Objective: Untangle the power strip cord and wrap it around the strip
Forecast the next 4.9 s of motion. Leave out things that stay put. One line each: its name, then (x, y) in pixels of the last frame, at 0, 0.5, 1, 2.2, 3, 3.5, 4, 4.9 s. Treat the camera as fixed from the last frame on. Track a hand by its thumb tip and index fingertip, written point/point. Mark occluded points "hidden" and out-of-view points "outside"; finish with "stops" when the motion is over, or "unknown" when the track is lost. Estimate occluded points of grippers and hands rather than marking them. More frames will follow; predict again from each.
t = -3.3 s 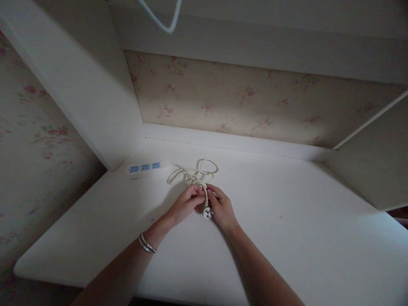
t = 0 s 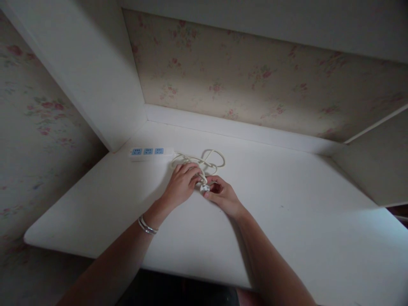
white power strip with cord: (194, 162) (195, 162) (195, 164) (199, 165) (199, 165) (199, 165) (201, 164) (201, 167)
left hand: (198, 177)/(202, 173) (198, 178)/(201, 179) (200, 178)/(204, 176) (204, 184)/(211, 184) (208, 186)/(207, 180) (206, 183)/(206, 177) (196, 170)/(197, 163) (197, 168)/(197, 170)

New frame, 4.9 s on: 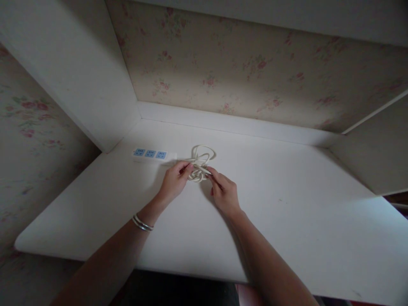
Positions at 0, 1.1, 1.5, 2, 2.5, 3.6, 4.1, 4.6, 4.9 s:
left hand: (192, 165)/(193, 168) (192, 165)/(192, 173) (194, 166)/(195, 171) (199, 170)/(196, 168) (197, 169)/(192, 168) (203, 177)/(204, 175) (203, 179)/(204, 176) (191, 166)/(192, 167) (190, 165)/(193, 163)
right hand: (211, 179)/(206, 168) (213, 182)/(207, 179) (214, 170)/(218, 169) (219, 169)/(224, 171) (210, 180)/(213, 170) (205, 179)/(212, 173) (205, 179)/(207, 174) (212, 173)/(212, 176) (214, 168)/(213, 173)

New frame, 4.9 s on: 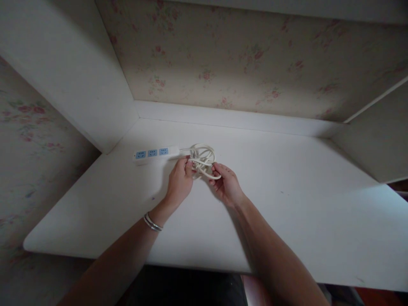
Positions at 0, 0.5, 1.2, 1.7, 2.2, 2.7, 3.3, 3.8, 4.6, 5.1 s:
left hand: (190, 161)/(193, 159) (197, 165)/(199, 160) (193, 164)/(196, 160) (198, 168)/(198, 157) (191, 164)/(194, 160) (191, 173)/(199, 176) (200, 170)/(202, 164) (201, 168)/(201, 171) (206, 174)/(200, 176) (208, 175)/(204, 181)
right hand: (214, 163)/(213, 168) (219, 163)/(217, 165) (221, 165)/(215, 160) (212, 170)/(209, 164) (231, 161)/(226, 155) (239, 160)/(237, 150) (232, 158)/(223, 162) (219, 162)/(209, 166) (211, 168)/(207, 173) (216, 169)/(215, 169)

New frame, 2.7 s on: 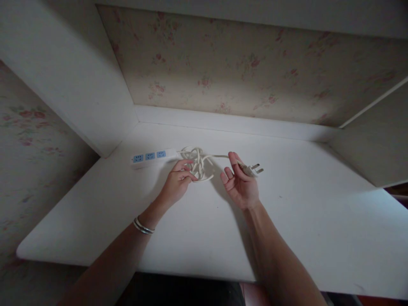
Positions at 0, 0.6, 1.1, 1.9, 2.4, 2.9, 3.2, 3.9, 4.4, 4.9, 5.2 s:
left hand: (190, 177)/(197, 181) (199, 175)/(200, 168) (199, 173)/(199, 176) (204, 179)/(199, 181) (207, 179)/(203, 186) (207, 185)/(206, 188) (207, 182)/(207, 180) (207, 180)/(207, 191) (206, 182)/(208, 192) (207, 179)/(207, 187) (209, 188)/(210, 193)
right hand: (237, 165)/(235, 155) (230, 162)/(221, 166) (217, 167)/(208, 170) (209, 173)/(206, 178) (214, 173)/(213, 174) (214, 173)/(218, 167) (215, 173)/(223, 164) (215, 172)/(215, 168) (216, 171)/(216, 169) (213, 173)/(213, 170) (216, 170)/(214, 169)

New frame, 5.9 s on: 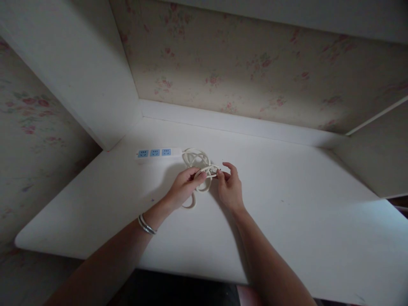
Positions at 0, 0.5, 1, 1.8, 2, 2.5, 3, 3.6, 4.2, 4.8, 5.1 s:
left hand: (205, 172)/(202, 180) (204, 171)/(204, 174) (207, 177)/(207, 169) (192, 164)/(193, 163) (192, 167)/(189, 160) (198, 176)/(203, 169) (198, 177)/(197, 179) (200, 182)/(202, 178) (205, 186)/(204, 179) (191, 167)/(193, 165) (185, 161)/(188, 166)
right hand: (219, 171)/(221, 164) (217, 170)/(224, 164) (210, 176)/(218, 165) (217, 169)/(220, 166) (222, 167)/(225, 167) (227, 169)/(225, 170) (220, 172)/(219, 174) (226, 174)/(226, 174) (211, 181)/(203, 182) (218, 173)/(221, 186) (231, 174)/(235, 189)

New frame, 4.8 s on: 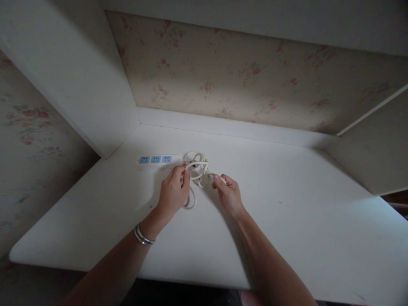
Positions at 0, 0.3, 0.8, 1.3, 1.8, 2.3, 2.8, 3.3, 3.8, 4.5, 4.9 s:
left hand: (188, 172)/(191, 169) (183, 166)/(186, 170) (186, 169)/(189, 171) (206, 190)/(198, 195) (201, 181)/(193, 187) (196, 173)/(192, 174) (194, 170)/(195, 167) (194, 170)/(197, 168) (193, 169)/(195, 167) (191, 169)/(195, 165) (194, 171)/(200, 169)
right hand: (215, 177)/(219, 189) (227, 177)/(232, 192) (241, 164)/(232, 173) (237, 166)/(229, 170) (220, 175)/(218, 171) (206, 183)/(203, 183) (211, 181)/(212, 174) (218, 174)/(221, 165) (235, 173)/(232, 160) (216, 178)/(213, 171) (212, 180)/(209, 174)

